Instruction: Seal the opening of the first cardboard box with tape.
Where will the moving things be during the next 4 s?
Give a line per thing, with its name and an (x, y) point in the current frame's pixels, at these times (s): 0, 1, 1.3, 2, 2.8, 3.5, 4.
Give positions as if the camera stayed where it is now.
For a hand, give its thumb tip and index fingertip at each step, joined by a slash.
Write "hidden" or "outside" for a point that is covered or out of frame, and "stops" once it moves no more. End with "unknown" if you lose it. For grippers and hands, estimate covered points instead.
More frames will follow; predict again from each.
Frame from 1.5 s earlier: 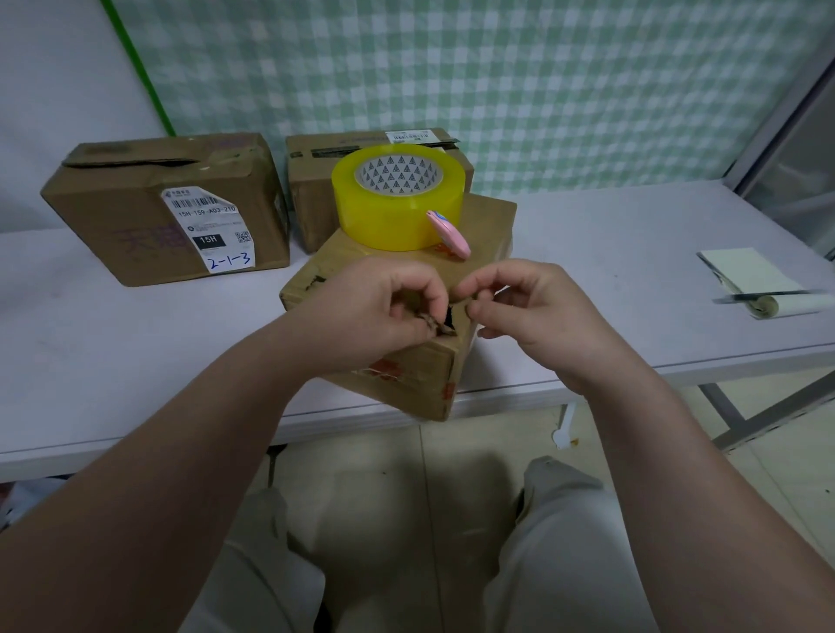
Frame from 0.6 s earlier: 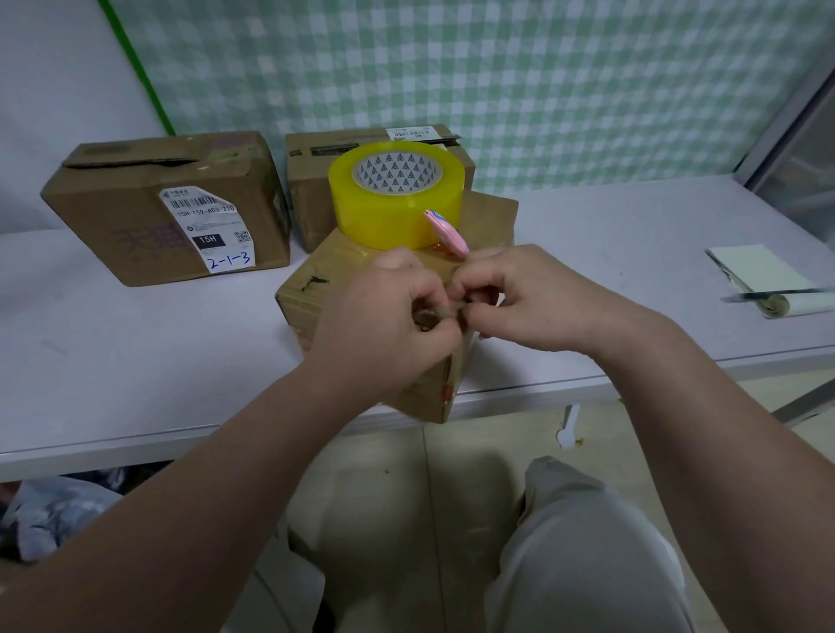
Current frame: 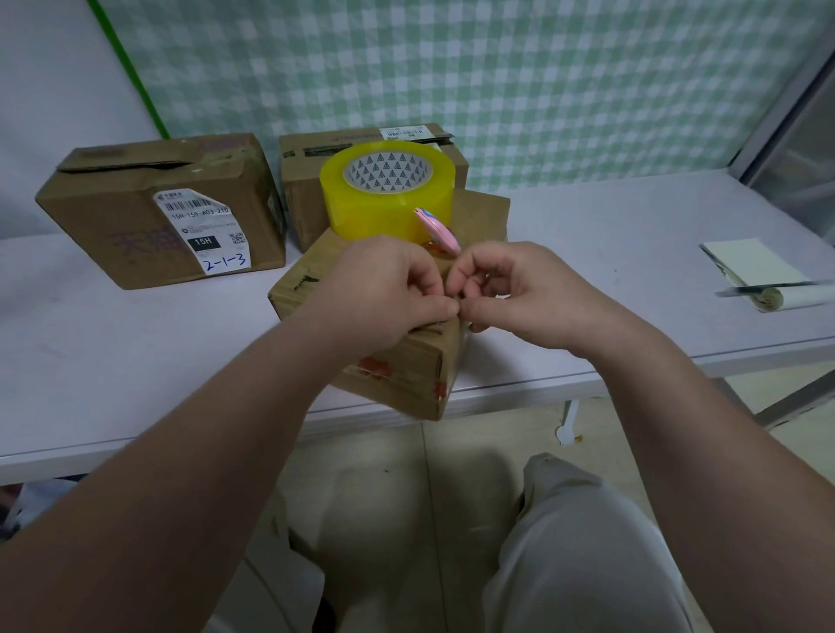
left hand: (459, 307)/(440, 309) (454, 305)/(438, 310) (447, 319)/(453, 313) (451, 305)/(433, 304) (439, 308)/(436, 307) (432, 288)/(419, 301) (434, 279)/(425, 297)

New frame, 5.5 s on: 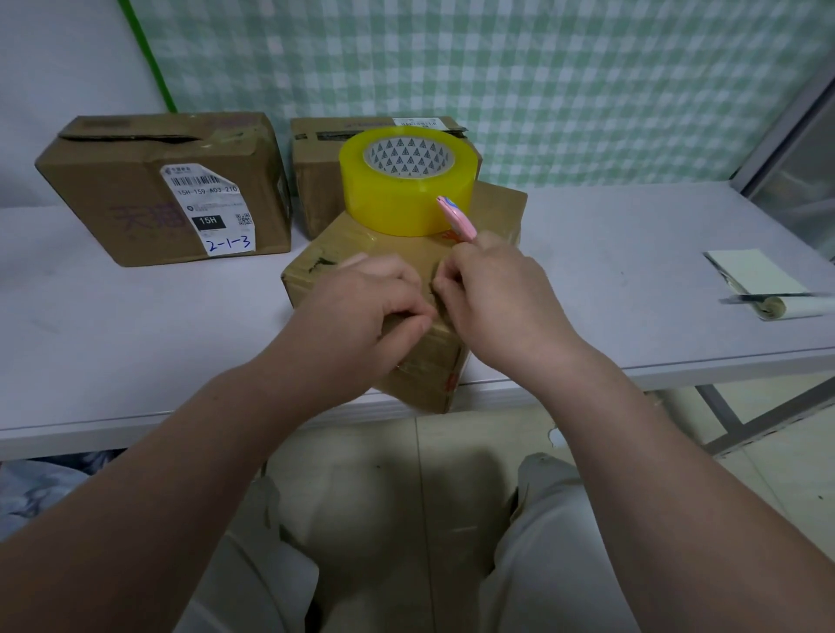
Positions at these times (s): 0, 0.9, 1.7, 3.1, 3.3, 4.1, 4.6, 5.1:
cardboard box with red prints: (407, 294) (409, 288) (361, 292) stops
yellow tape roll: (407, 180) (407, 180) (408, 164) (385, 383) (453, 388) (486, 395) (470, 427) (476, 413)
small pink cutter: (457, 218) (457, 218) (474, 181) (380, 208) stops
left hand: (436, 315)/(434, 320) (443, 342)/(443, 304) (448, 184)/(472, 150) (376, 245)/(393, 259) (416, 268)/(430, 275) (445, 248)/(435, 256) (442, 238)/(432, 246) (428, 240)/(419, 248)
right hand: (432, 270)/(439, 282) (461, 275)/(460, 281) (469, 170)/(476, 187) (439, 188)/(433, 197) (492, 250)/(492, 335) (460, 359)/(454, 386) (456, 372)/(462, 398) (466, 338)/(522, 406)

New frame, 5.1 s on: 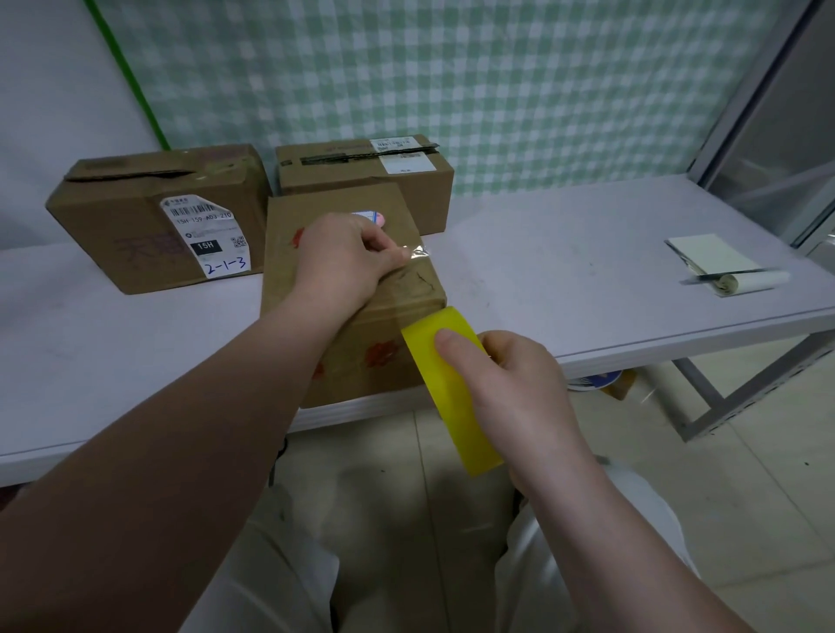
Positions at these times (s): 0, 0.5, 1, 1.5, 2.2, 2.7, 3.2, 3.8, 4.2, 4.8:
cardboard box with red prints: (352, 295) (352, 295) (352, 295) (353, 291) (354, 293) (352, 292) (351, 292) (332, 289) (324, 286) (334, 290)
yellow tape roll: (457, 389) (457, 384) (456, 386) (456, 388) (446, 404) (441, 408) (438, 408) (359, 429) (344, 439) (341, 465)
left hand: (407, 246)/(399, 254) (406, 246)/(394, 258) (383, 238)/(378, 228) (429, 285)/(434, 243) (448, 293)/(431, 235) (447, 301)/(436, 238) (440, 308)/(437, 250) (380, 367)/(373, 351) (364, 370)/(374, 361) (364, 373)/(369, 368)
right hand: (443, 325)/(493, 377) (440, 322)/(487, 369) (444, 321)/(453, 357) (443, 332)/(475, 375) (437, 344)/(443, 388) (419, 332)/(437, 377) (424, 352)/(425, 377) (396, 327)/(427, 385) (338, 323)/(344, 268) (341, 327)/(344, 259)

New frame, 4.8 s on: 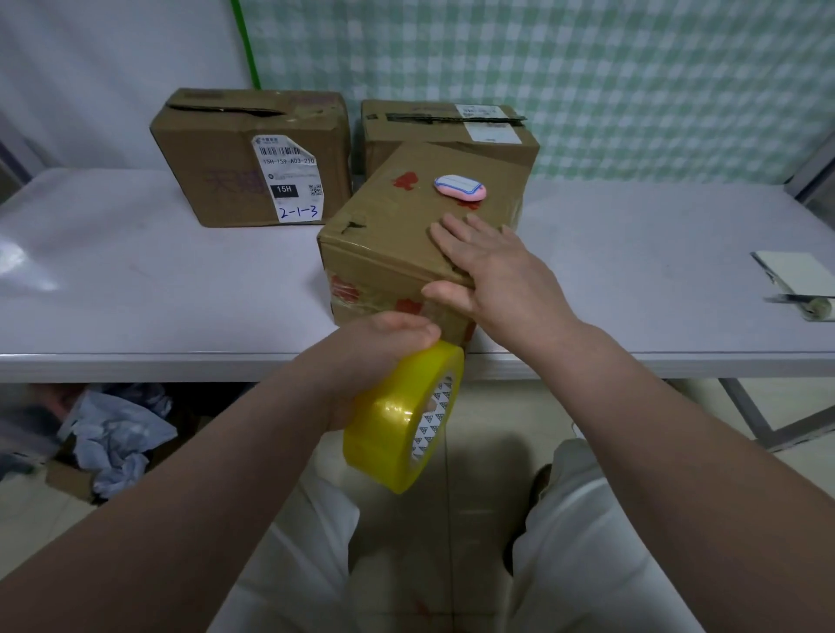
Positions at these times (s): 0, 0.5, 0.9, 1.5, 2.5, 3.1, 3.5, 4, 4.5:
yellow tape roll: (404, 415) (402, 410) (404, 415) (401, 417) (400, 417) (400, 411) (401, 414) (368, 412) (374, 404)
small pink cutter: (459, 188) (452, 185) (468, 192) (470, 306) hidden (490, 331) (467, 231) (475, 234) (494, 246)
left hand: (440, 331)/(441, 328) (445, 332)/(444, 325) (450, 341)/(444, 337) (440, 342)/(439, 344) (437, 346)/(436, 338) (445, 338)/(433, 334) (442, 340)/(433, 341) (419, 339)/(407, 337) (423, 329)/(415, 327)
right hand: (421, 283)/(431, 217) (446, 181)/(462, 207) (488, 191)/(475, 196) (472, 308)/(444, 294) (453, 361)/(450, 341) (471, 308)/(457, 305) (426, 281)/(444, 252) (426, 292)/(450, 257) (457, 285)/(462, 252)

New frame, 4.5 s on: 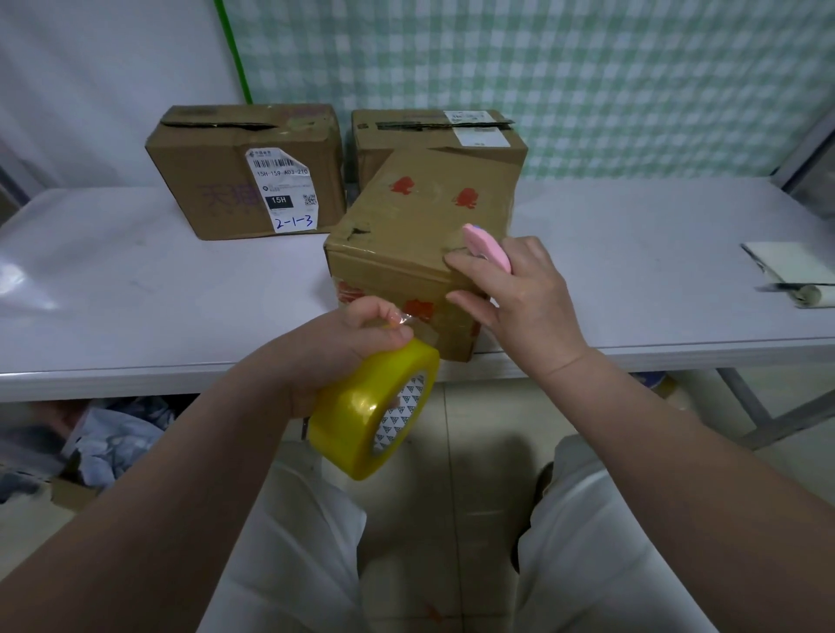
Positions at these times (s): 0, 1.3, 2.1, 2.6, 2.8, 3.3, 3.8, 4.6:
cardboard box with red prints: (417, 251) (437, 241) (434, 242) (426, 245) (423, 246) (423, 248) (432, 245) (402, 250)
yellow tape roll: (374, 407) (471, 393) (642, 271) (619, 284) stops
small pink cutter: (485, 248) (536, 309) (582, 237) (557, 271) (547, 284) stops
left hand: (419, 331)/(412, 330) (510, 318)/(505, 295) (505, 223)/(484, 197) (469, 223)/(469, 192) (457, 223)/(466, 197) (448, 224)/(447, 196) (373, 206)/(380, 220) (428, 223)/(413, 194)
right hand: (452, 287)/(455, 255) (507, 296)/(507, 302) (575, 237)/(596, 208) (536, 230)/(571, 201) (466, 223)/(497, 194) (468, 234)/(484, 199) (496, 237)/(510, 204) (465, 225)/(447, 236)

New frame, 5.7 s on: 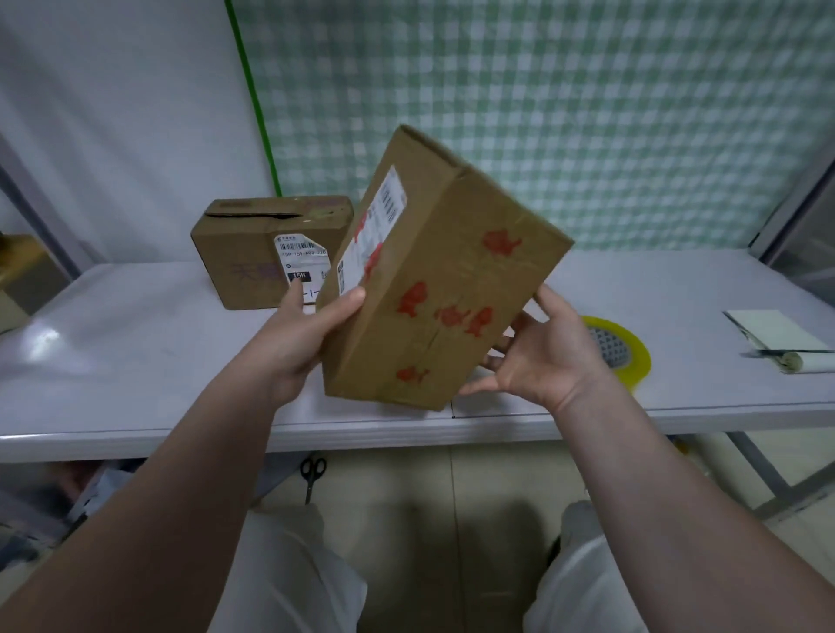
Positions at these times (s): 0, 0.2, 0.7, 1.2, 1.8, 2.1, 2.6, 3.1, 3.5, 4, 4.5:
cardboard box with red prints: (431, 271) (421, 274) (404, 347) (406, 340) (396, 330) (409, 325) (403, 333) stops
yellow tape roll: (605, 355) (605, 355) (605, 355) (605, 355) (598, 357) (600, 352) (610, 314) (556, 262) (518, 227) (471, 210) (417, 213)
small pink cutter: (537, 354) (537, 354) (537, 354) (537, 354) (537, 354) (539, 353) (597, 292) (484, 199) (417, 214) (299, 214) (248, 246)
left hand: (371, 287)/(334, 274) (376, 340)/(339, 276) (321, 281)/(315, 278) (340, 290)/(335, 282) (447, 305)/(426, 273) (463, 298)/(447, 265) (565, 302)/(595, 255) (486, 217)/(487, 229) (443, 218)/(438, 214) (325, 205)/(313, 200) (284, 264)/(282, 261)
right hand: (514, 277)/(474, 297) (551, 256)/(481, 284) (502, 283)/(470, 306) (463, 308)/(493, 256) (544, 341)/(556, 336) (558, 368)/(564, 335) (573, 313)/(583, 256) (509, 231)/(540, 186) (516, 280)/(549, 187) (493, 192)/(466, 116) (434, 169)/(377, 140)

